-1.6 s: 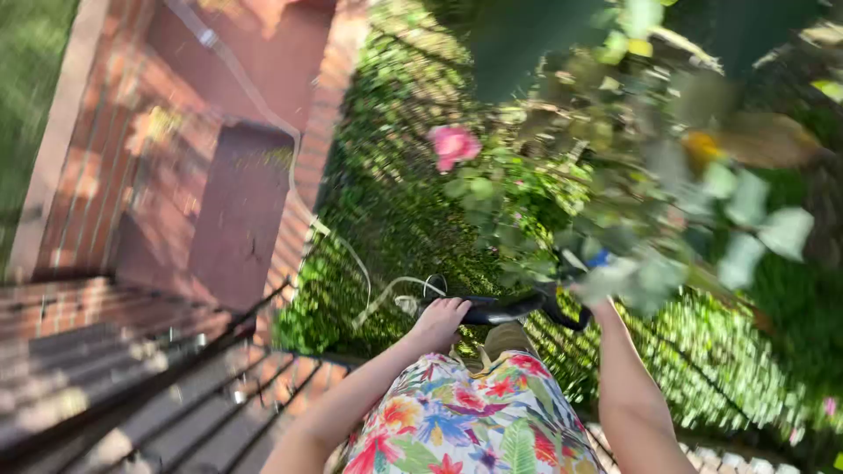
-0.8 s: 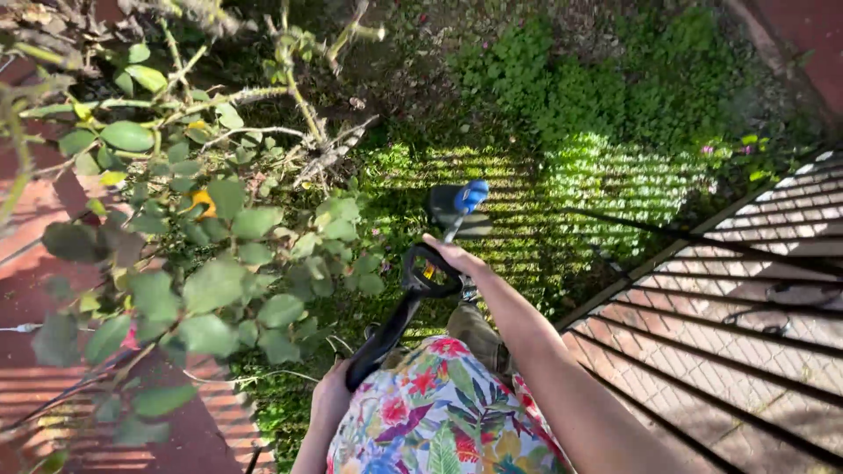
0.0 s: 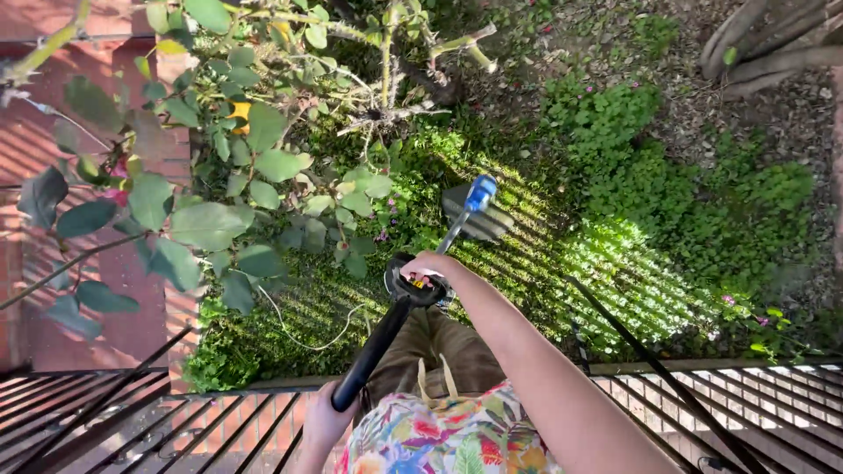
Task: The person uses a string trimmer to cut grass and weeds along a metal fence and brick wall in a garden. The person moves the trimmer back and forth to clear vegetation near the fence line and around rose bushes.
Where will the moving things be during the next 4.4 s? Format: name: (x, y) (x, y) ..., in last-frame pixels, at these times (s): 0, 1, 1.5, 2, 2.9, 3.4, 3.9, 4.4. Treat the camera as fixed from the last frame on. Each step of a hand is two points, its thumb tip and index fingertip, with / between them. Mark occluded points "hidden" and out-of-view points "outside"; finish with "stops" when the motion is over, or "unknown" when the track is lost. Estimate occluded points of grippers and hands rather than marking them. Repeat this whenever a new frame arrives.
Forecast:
blue and black string trimmer: (412, 284) (407, 243) (430, 212) (423, 232) (443, 220) (455, 190) (431, 239) (436, 213)
left hand: (356, 401)/(343, 387) (402, 357)/(385, 351) (430, 315)/(410, 306) (419, 343)/(406, 340) (432, 330)/(419, 325) (449, 291)/(433, 284) (434, 368)/(413, 361) (443, 318)/(424, 313)
right hand: (405, 277)/(413, 279) (404, 236)/(416, 238) (422, 205)/(430, 202) (418, 225)/(424, 222) (437, 212)/(440, 210) (449, 160)/(456, 171) (425, 229)/(432, 226) (432, 202)/(441, 196)

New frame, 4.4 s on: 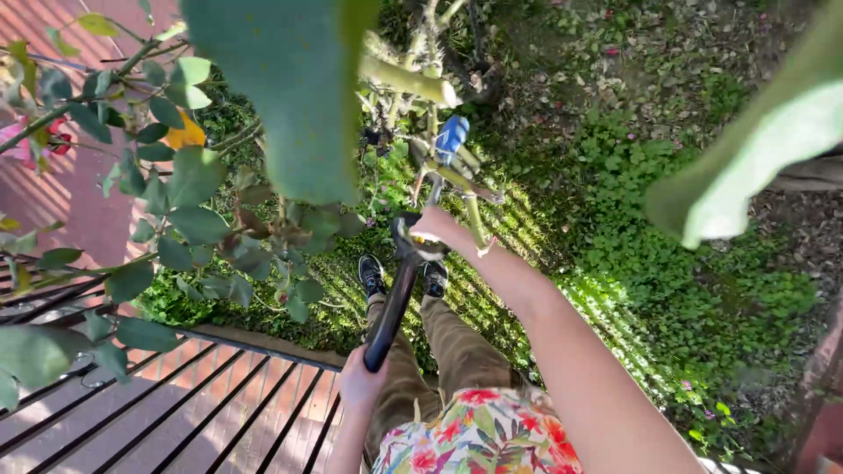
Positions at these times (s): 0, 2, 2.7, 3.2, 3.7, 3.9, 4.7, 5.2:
blue and black string trimmer: (416, 248) (400, 302) (551, 313) (579, 337) (501, 321) (495, 318) (591, 281) (513, 315)
left hand: (386, 363)/(369, 350) (284, 357)/(283, 334) (446, 351)/(441, 326) (485, 365)/(481, 347) (395, 359)/(394, 337) (387, 372)/(383, 346) (508, 343)/(503, 327) (415, 395)/(412, 371)
right hand: (415, 234)/(428, 229) (417, 295)/(429, 295) (554, 300)/(560, 300) (581, 324)/(586, 327) (513, 324)/(511, 325) (508, 323)/(508, 322) (596, 274)/(602, 281) (520, 311)/(522, 306)

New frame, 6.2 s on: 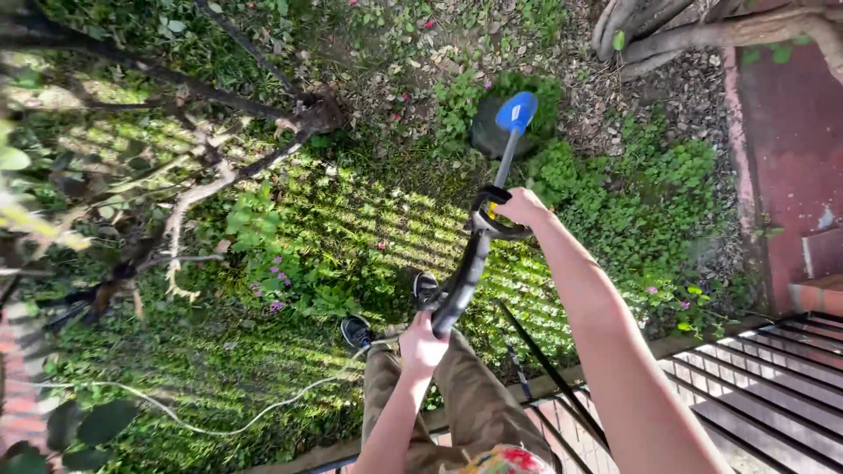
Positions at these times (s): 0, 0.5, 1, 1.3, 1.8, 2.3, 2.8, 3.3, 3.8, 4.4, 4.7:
blue and black string trimmer: (487, 219) (435, 267) (456, 244) (489, 193) (462, 236) (416, 265) (417, 191) (383, 282) (375, 251) (347, 316) (355, 325)
left hand: (446, 333)/(433, 318) (391, 390)/(377, 371) (406, 352)/(395, 339) (448, 297)/(440, 286) (426, 347)/(414, 337) (415, 399)/(399, 383) (404, 306)/(389, 299) (383, 436)/(363, 421) (390, 392)/(370, 380) (371, 470)/(348, 461) outside/(320, 469)
right hand: (494, 211)/(504, 203) (442, 252)/(436, 239) (462, 232)/(471, 228) (501, 190)/(507, 186) (468, 225)/(467, 214) (415, 250)/(428, 258) (420, 180)/(432, 175) (387, 273)/(392, 260) (381, 237)/(384, 226) (347, 305)/(350, 297) (356, 310)/(365, 303)

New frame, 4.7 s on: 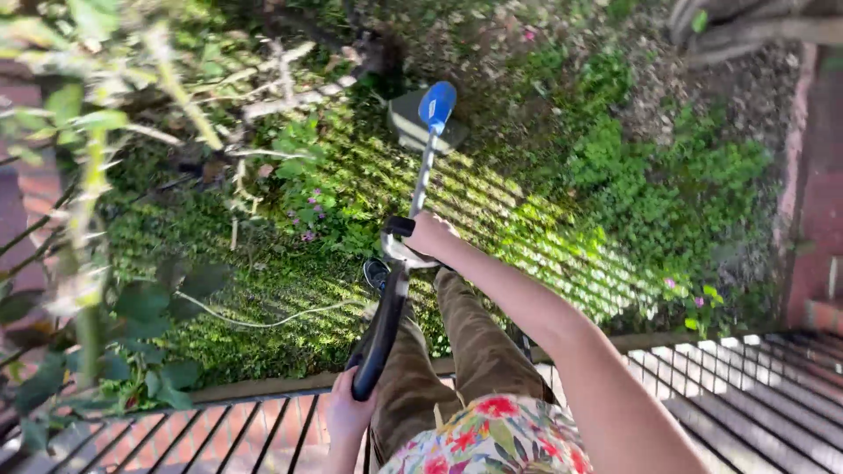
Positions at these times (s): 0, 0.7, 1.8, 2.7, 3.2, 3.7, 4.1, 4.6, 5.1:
blue and black string trimmer: (404, 250) (532, 236) (487, 266) (574, 317) (519, 307) (449, 292) (402, 301) (469, 305) (501, 270)
left hand: (375, 386)/(357, 369) (463, 329)/(452, 313) (388, 345)/(381, 320) (482, 354)/(477, 337) (423, 355)/(414, 333) (354, 397)/(340, 374) (295, 411)/(284, 388) (372, 405)/(361, 382) (433, 378)/(421, 353)
right hand: (408, 236)/(415, 232) (544, 232)/(544, 226) (486, 248)/(495, 248) (578, 307)/(581, 311) (532, 297)/(539, 299) (463, 286)/(466, 277) (415, 294)/(418, 287) (472, 297)/(484, 291) (507, 261)/(518, 253)

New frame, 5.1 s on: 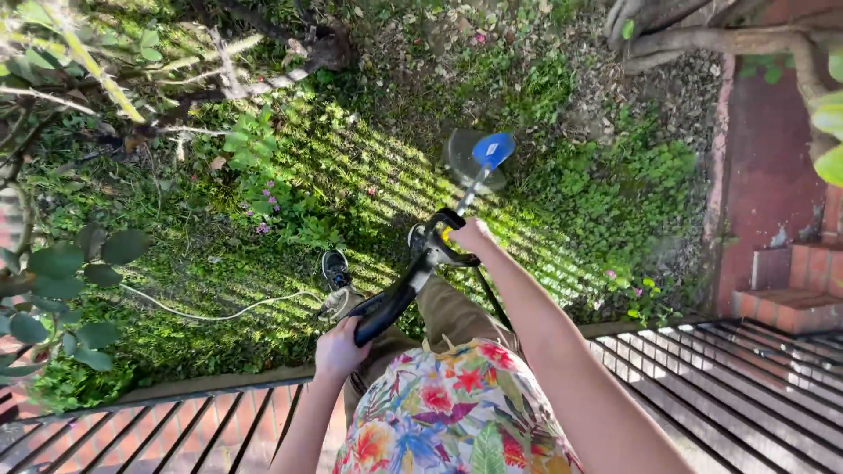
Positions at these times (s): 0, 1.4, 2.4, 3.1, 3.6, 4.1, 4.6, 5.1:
blue and black string trimmer: (437, 244) (506, 151) (476, 113) (405, 195) (418, 115) (379, 192) (340, 205) (310, 239)
left hand: (370, 345)/(359, 321) (449, 249)/(443, 226) (454, 224)/(441, 211) (394, 322)/(377, 307) (423, 229)/(406, 220) (383, 317)/(363, 308) (365, 332)/(343, 322) (334, 381)/(312, 371)
right hand: (445, 237)/(456, 230) (519, 152)/(523, 151) (486, 107)/(492, 106) (413, 185)/(415, 185) (423, 110)/(431, 106) (382, 184)/(391, 179) (342, 194)/(349, 193) (307, 231)/(316, 225)

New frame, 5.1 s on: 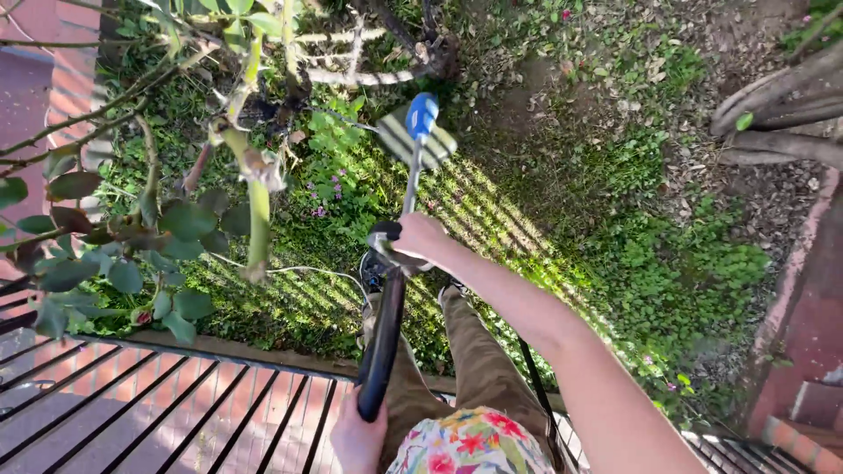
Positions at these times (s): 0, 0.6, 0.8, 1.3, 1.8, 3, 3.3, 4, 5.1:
blue and black string trimmer: (398, 254) (418, 300) (479, 298) (591, 328) (574, 333) (457, 278) (505, 254) (644, 187) (656, 195)
left hand: (382, 406)/(362, 389) (313, 426)/(297, 404) (359, 391)/(355, 362) (502, 369)/(502, 351) (484, 364)/(481, 340) (356, 387)/(348, 362) (417, 346)/(405, 323) (566, 255)/(556, 237) (573, 266)/(566, 250)
right hand: (400, 246)/(408, 242) (431, 299)/(439, 298) (492, 305)/(495, 300) (592, 321)/(594, 328) (572, 331)/(576, 335) (463, 275)/(472, 269) (510, 247)/(513, 244) (651, 190)/(660, 189) (666, 195)/(676, 194)

